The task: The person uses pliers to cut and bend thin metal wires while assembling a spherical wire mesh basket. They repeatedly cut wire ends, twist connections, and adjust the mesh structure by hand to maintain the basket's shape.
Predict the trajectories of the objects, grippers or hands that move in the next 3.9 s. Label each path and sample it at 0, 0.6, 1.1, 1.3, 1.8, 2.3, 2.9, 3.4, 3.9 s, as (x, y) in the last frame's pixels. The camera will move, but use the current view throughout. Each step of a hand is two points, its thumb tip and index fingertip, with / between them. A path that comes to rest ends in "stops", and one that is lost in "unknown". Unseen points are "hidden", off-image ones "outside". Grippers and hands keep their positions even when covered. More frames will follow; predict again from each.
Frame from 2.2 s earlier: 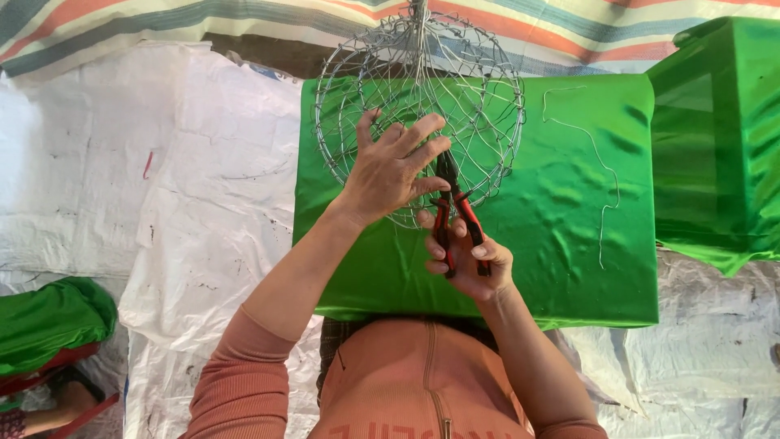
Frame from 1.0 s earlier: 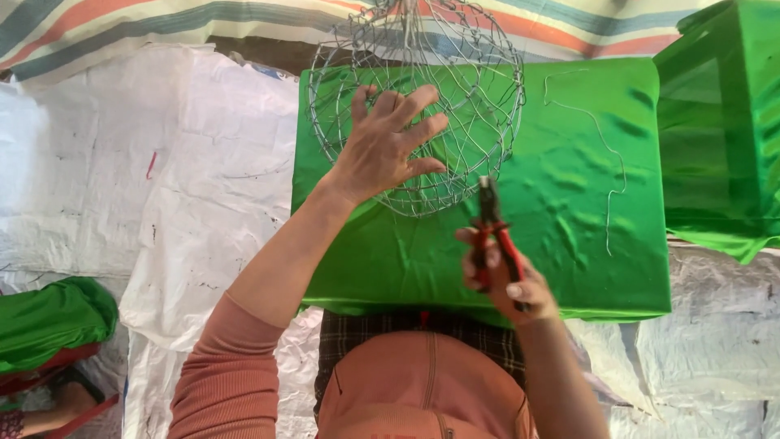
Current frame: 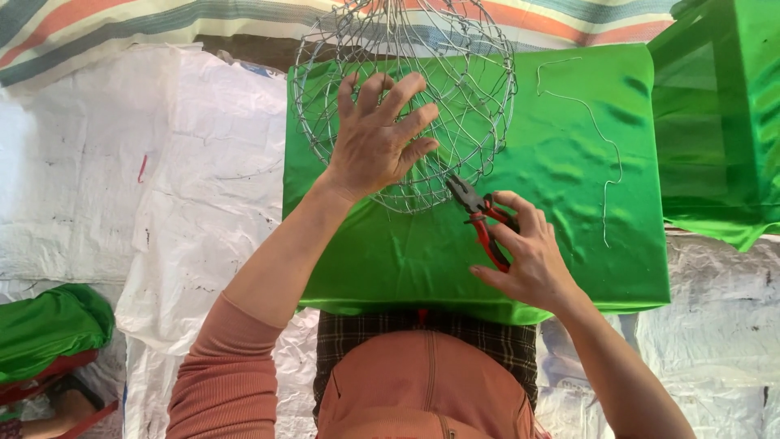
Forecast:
red and black pliers: (480, 215) (482, 200) (521, 208) (516, 210) (534, 186) (529, 197) stops
left hand: (440, 143)/(430, 113) (440, 149)/(429, 120) (435, 146)/(432, 112) (433, 143)/(430, 114) (427, 147)/(421, 109) (428, 147)/(421, 112) (425, 154)/(422, 114) (421, 151)/(427, 127) (419, 149)/(415, 132)
right hand: (474, 271)/(481, 233) (506, 227)/(506, 222) (530, 253)/(520, 233) (520, 256)/(512, 234) (536, 233)/(538, 215) (517, 222)/(536, 202) (426, 172)/(445, 159) (424, 158)/(430, 140) (436, 159)/(427, 145)

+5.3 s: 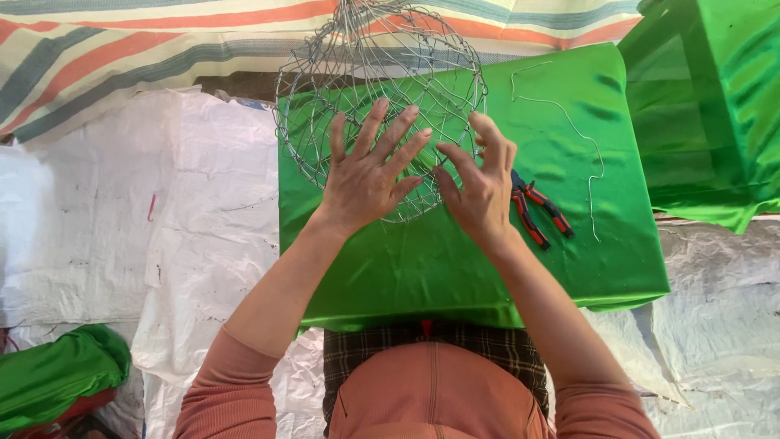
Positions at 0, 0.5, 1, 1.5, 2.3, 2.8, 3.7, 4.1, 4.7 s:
wire mesh basket: (381, 110) (384, 105) (386, 132) (380, 149) stops
red and black pliers: (530, 199) (530, 199) (530, 215) (564, 242) (449, 235) (480, 221) (468, 215) stops
left hand: (426, 177)/(432, 135) (430, 177)/(433, 135) (405, 142)/(403, 135) (407, 179)/(405, 162) (414, 182)/(420, 173) (420, 190)/(423, 171) stops
right hand: (434, 163)/(443, 143) (432, 149)/(429, 144) (529, 255)/(547, 243) (582, 275)/(565, 256) (454, 284)/(451, 264) (482, 266)/(473, 241) (477, 252)/(466, 236) (473, 246)/(477, 220) (469, 247)/(478, 210)

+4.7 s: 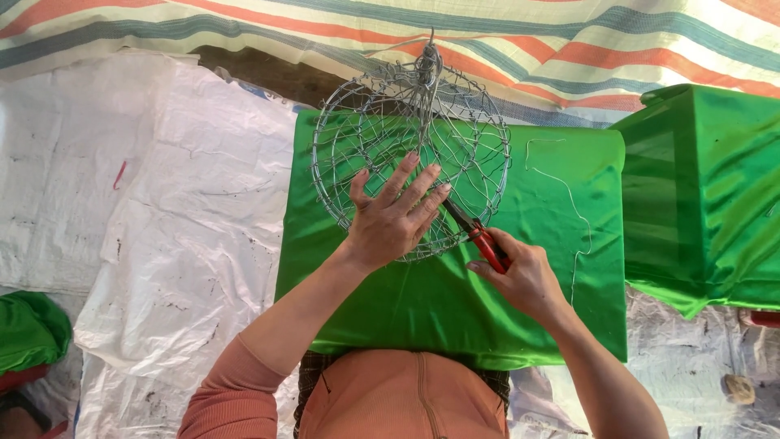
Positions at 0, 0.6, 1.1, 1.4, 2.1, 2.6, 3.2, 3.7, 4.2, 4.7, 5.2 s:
red and black pliers: (479, 238) (490, 248) (482, 247) (483, 240) (478, 243) (478, 245) (474, 240) (470, 239) (493, 261) (502, 265) (508, 257)
right hand: (472, 269)/(485, 234) (483, 280)/(487, 266) (473, 282)/(473, 259) (483, 281)/(477, 261) (483, 288)/(476, 273) (479, 289)/(474, 275) (476, 287)/(474, 280) (468, 274)/(466, 269) (493, 297)/(482, 271) (490, 302)/(486, 276) (499, 290)/(508, 269)

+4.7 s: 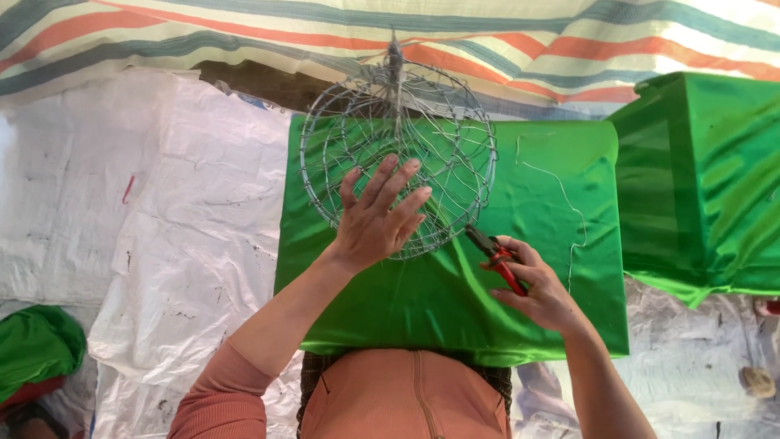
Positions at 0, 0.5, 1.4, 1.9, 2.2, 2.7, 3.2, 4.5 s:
red and black pliers: (498, 257) (506, 250) (530, 264) stops
left hand: (424, 213)/(431, 190) (427, 210)/(432, 184) (373, 241)/(364, 213) (389, 265)/(386, 242) (401, 247)/(389, 228) (408, 243)/(385, 230) (414, 238)/(382, 230) (413, 241)/(387, 223)
right hand: (489, 295)/(485, 269) (500, 284)/(508, 263) (445, 265)/(445, 259) (398, 244)/(419, 232) (408, 238)/(419, 229) (429, 246)/(438, 232) (518, 298)/(521, 291) (433, 239)/(455, 216)

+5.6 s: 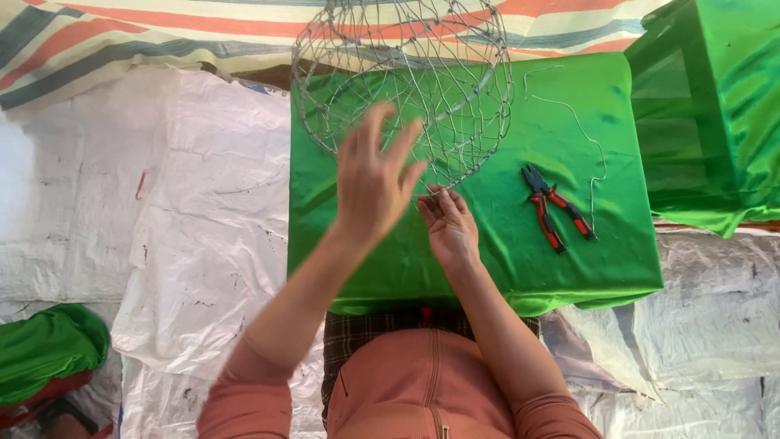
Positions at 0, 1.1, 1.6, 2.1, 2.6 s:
wire mesh basket: (401, 88) (392, 100) (381, 105) (384, 113) (386, 107)
left hand: (417, 160)/(414, 133) (402, 214)/(397, 214) (386, 213)/(383, 216) (379, 221)/(370, 218) (414, 179)/(406, 174)
right hand: (443, 192)/(440, 188) (449, 188)/(457, 179) (465, 202)/(471, 190) (439, 210)/(451, 192) (428, 170)/(437, 152)

